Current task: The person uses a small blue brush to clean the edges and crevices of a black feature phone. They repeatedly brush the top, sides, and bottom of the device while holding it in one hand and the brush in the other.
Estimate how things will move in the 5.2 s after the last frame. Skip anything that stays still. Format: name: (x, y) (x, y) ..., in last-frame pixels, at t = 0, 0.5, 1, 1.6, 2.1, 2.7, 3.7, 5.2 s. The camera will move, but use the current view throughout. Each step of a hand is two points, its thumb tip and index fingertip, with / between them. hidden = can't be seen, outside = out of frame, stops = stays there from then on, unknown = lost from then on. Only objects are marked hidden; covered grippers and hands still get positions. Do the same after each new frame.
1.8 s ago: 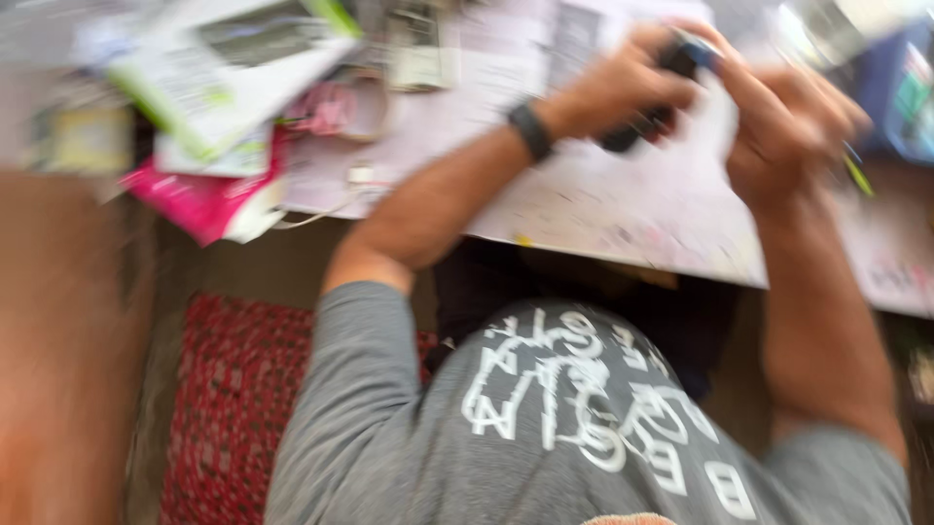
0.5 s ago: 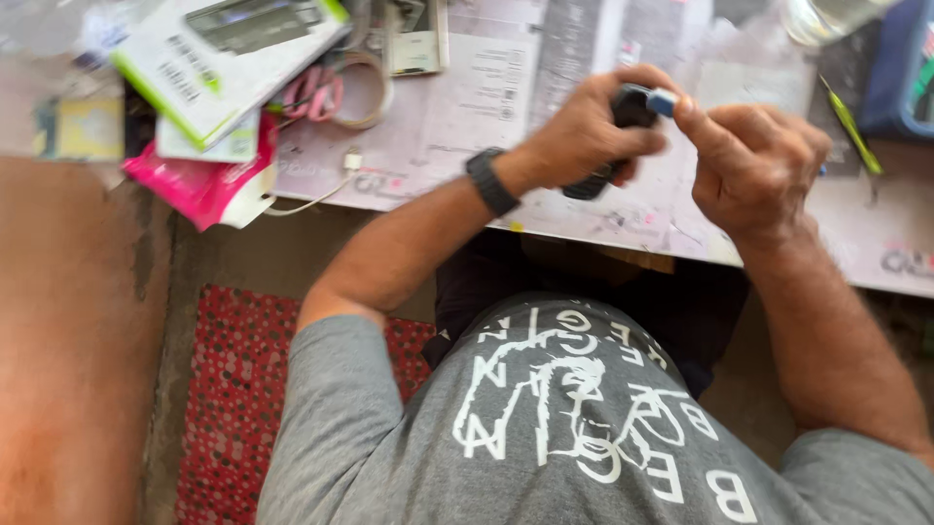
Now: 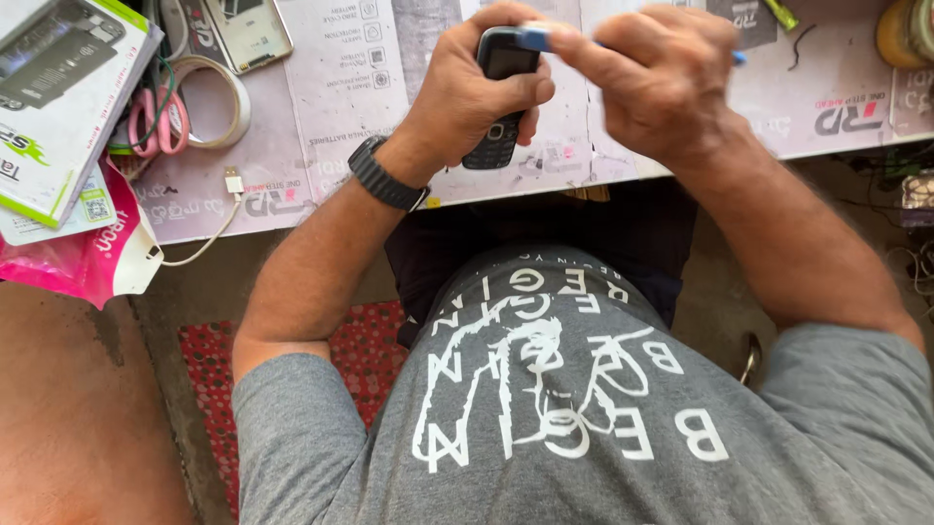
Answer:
black feature phone: (499, 96) (503, 93) (501, 89) (504, 94) (512, 97) (501, 129) stops
small blue brush: (540, 39) (523, 40) (527, 48) (527, 56) (527, 63) (575, 70) (532, 84) (578, 68)
left hand: (553, 80)/(552, 39) (551, 82)/(552, 38) (551, 78)/(551, 32) (554, 82)/(553, 37) (559, 88)/(561, 44) (551, 125)/(552, 74) (553, 123)/(554, 78) (557, 120)/(555, 67)
right hand: (591, 44)/(545, 31) (562, 44)/(528, 37) (570, 55)/(535, 47) (577, 57)/(541, 45) (579, 62)/(545, 53) (623, 70)/(594, 56) (581, 88)/(539, 79) (613, 66)/(576, 61)

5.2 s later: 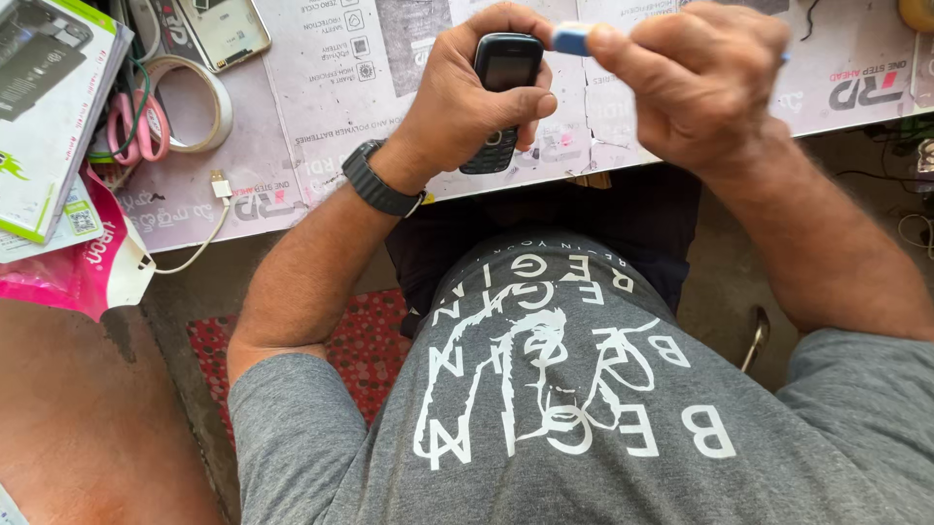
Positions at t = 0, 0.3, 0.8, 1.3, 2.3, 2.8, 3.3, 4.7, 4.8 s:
black feature phone: (499, 102) (504, 102) (496, 99) (492, 8) hidden hidden outside (535, 50) (544, 52)
small blue brush: (578, 41) (538, 57) (536, 53) (758, 2) outside outside outside outside (559, 0)
left hand: (556, 98)/(554, 40) (560, 102)/(561, 46) (555, 95)/(555, 38) outside unknown
right hand: (616, 38)/(576, 34) (584, 58)/(549, 50) (583, 58)/(540, 48) outside outside outside outside (643, 6)/outside (629, 25)/(588, 10)

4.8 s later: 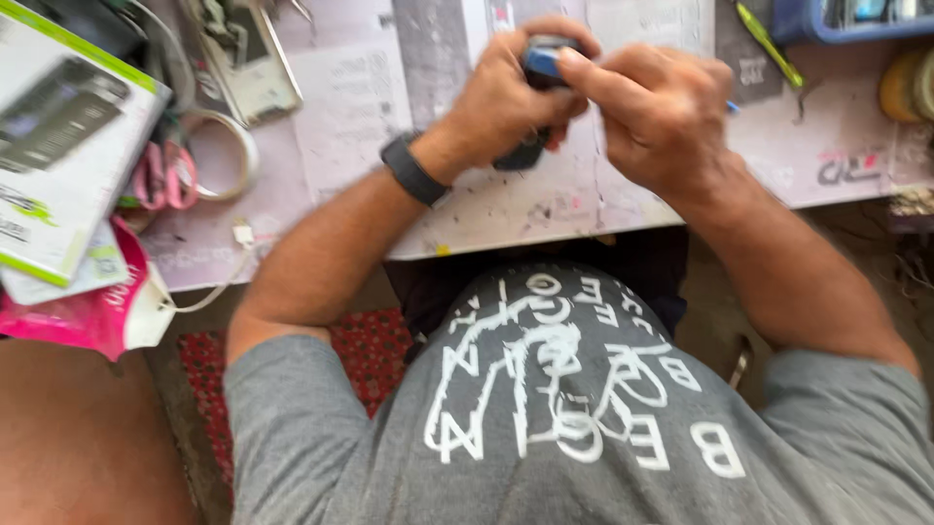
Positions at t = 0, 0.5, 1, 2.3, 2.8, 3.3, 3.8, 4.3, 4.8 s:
black feature phone: (534, 102) (542, 75) (545, 74) (543, 76) (560, 81) (503, 72) (512, 57) (546, 63) (547, 111)
small blue brush: (547, 61) (551, 32) (559, 41) (583, 28) (578, 44) (500, 25) outside (584, 25) (596, 71)
left hand: (576, 98)/(583, 51) (593, 73)/(599, 31) (588, 76)/(606, 22) (591, 89)/(619, 27) (611, 92)/(638, 36) (563, 66)/(576, 19) (560, 56)/outside (593, 69)/(614, 8) (588, 116)/(605, 68)
right hand: (607, 85)/(572, 71) (605, 48)/(573, 41) (607, 51)/(580, 41) (632, 47)/(606, 34) (631, 63)/(598, 50) (569, 40)/(516, 21) (603, 18)/outside (629, 37)/(596, 27) (659, 82)/(610, 69)

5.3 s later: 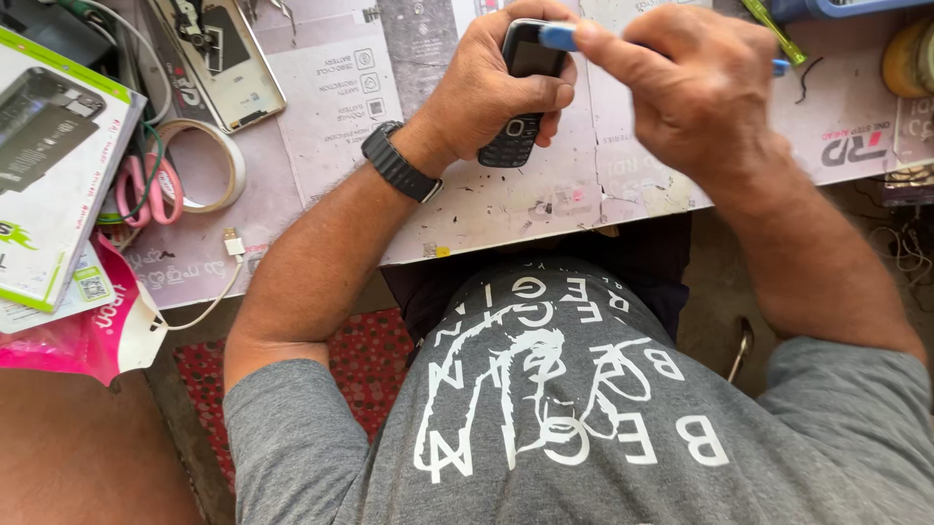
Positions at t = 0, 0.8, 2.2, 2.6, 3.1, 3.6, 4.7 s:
black feature phone: (522, 93) (525, 92) (537, 88) (525, 104) (524, 107) (517, 101) (552, 81)
small blue brush: (563, 36) (538, 48) (550, 53) (602, 49) (563, 62) (562, 53) (567, 47)
left hand: (567, 90)/(583, 31) (577, 88)/(584, 39) (587, 84)/(595, 34) (574, 102)/(585, 43) (573, 106)/(584, 54) (565, 100)/(578, 46) (602, 86)/(627, 29)
right hand: (635, 47)/(585, 31) (596, 55)/(559, 50) (606, 57)/(571, 49) (662, 55)/(624, 42) (623, 64)/(576, 53) (621, 65)/(576, 50) (621, 48)/(586, 46)

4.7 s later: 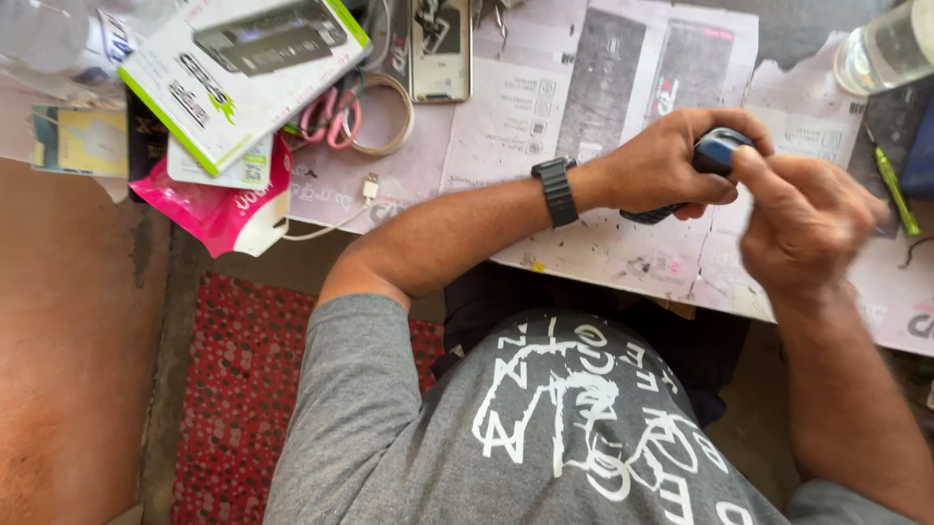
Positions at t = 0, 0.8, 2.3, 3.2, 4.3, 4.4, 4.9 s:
black feature phone: (689, 175) (663, 178) (674, 167) (673, 64) (655, 111) (649, 106) (656, 76)
small blue brush: (722, 152) (724, 160) (700, 151) (752, 69) (760, 70) (743, 86) (694, 55)
left hand: (732, 192)/(768, 157) (706, 192)/(731, 155) (718, 180)/(740, 147) (721, 65)/outside (692, 109)/(723, 52) (690, 106)/(719, 44) (702, 78)/(723, 30)
right hand: (766, 168)/(742, 155) (761, 180)/(739, 161) (746, 166)/(723, 146) (758, 101)/(773, 66) (755, 91)/(769, 75) (747, 102)/(749, 82) (709, 106)/(710, 82)

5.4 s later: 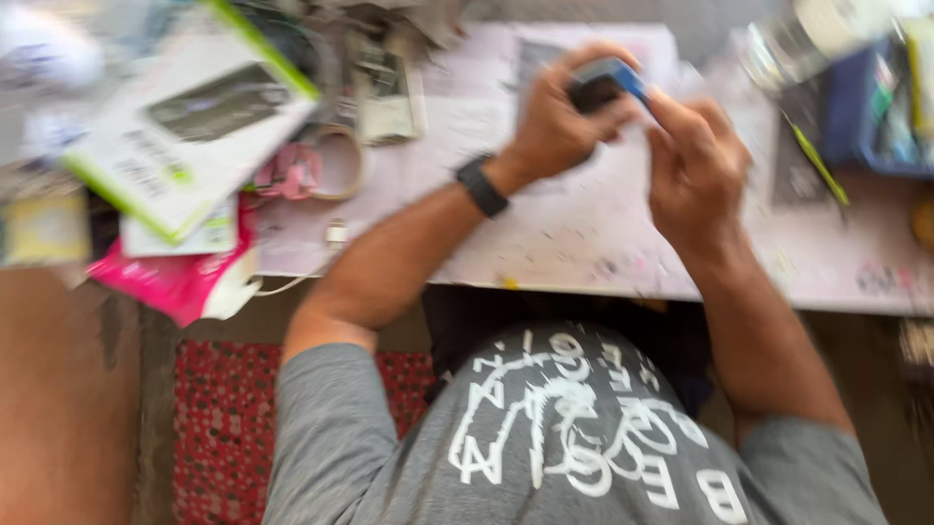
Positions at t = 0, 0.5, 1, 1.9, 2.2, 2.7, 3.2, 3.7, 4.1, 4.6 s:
black feature phone: (593, 96) (572, 106) (573, 121) (578, 111) (579, 120) (582, 118) (581, 140) (577, 139) (576, 135) (585, 112)
small blue brush: (633, 86) (614, 89) (592, 106) (630, 112) (616, 119) (602, 110) (619, 110) (634, 110) (598, 117) (623, 82)
left hand: (635, 107)/(635, 72) (620, 110)/(614, 70) (615, 124)/(627, 74) (610, 118)/(618, 59) (610, 115)/(622, 49) (612, 119)/(621, 38) (623, 143)/(635, 106) (621, 142)/(635, 105) (622, 142)/(632, 103) (633, 117)/(644, 80)
right hand: (652, 125)/(652, 94) (636, 119)/(637, 91) (634, 125)/(619, 107) (661, 138)/(657, 121) (636, 149)/(638, 122) (637, 138)/(633, 120) (674, 134)/(648, 116) (688, 129)/(668, 117) (650, 125)/(625, 116) (649, 109)/(638, 91)

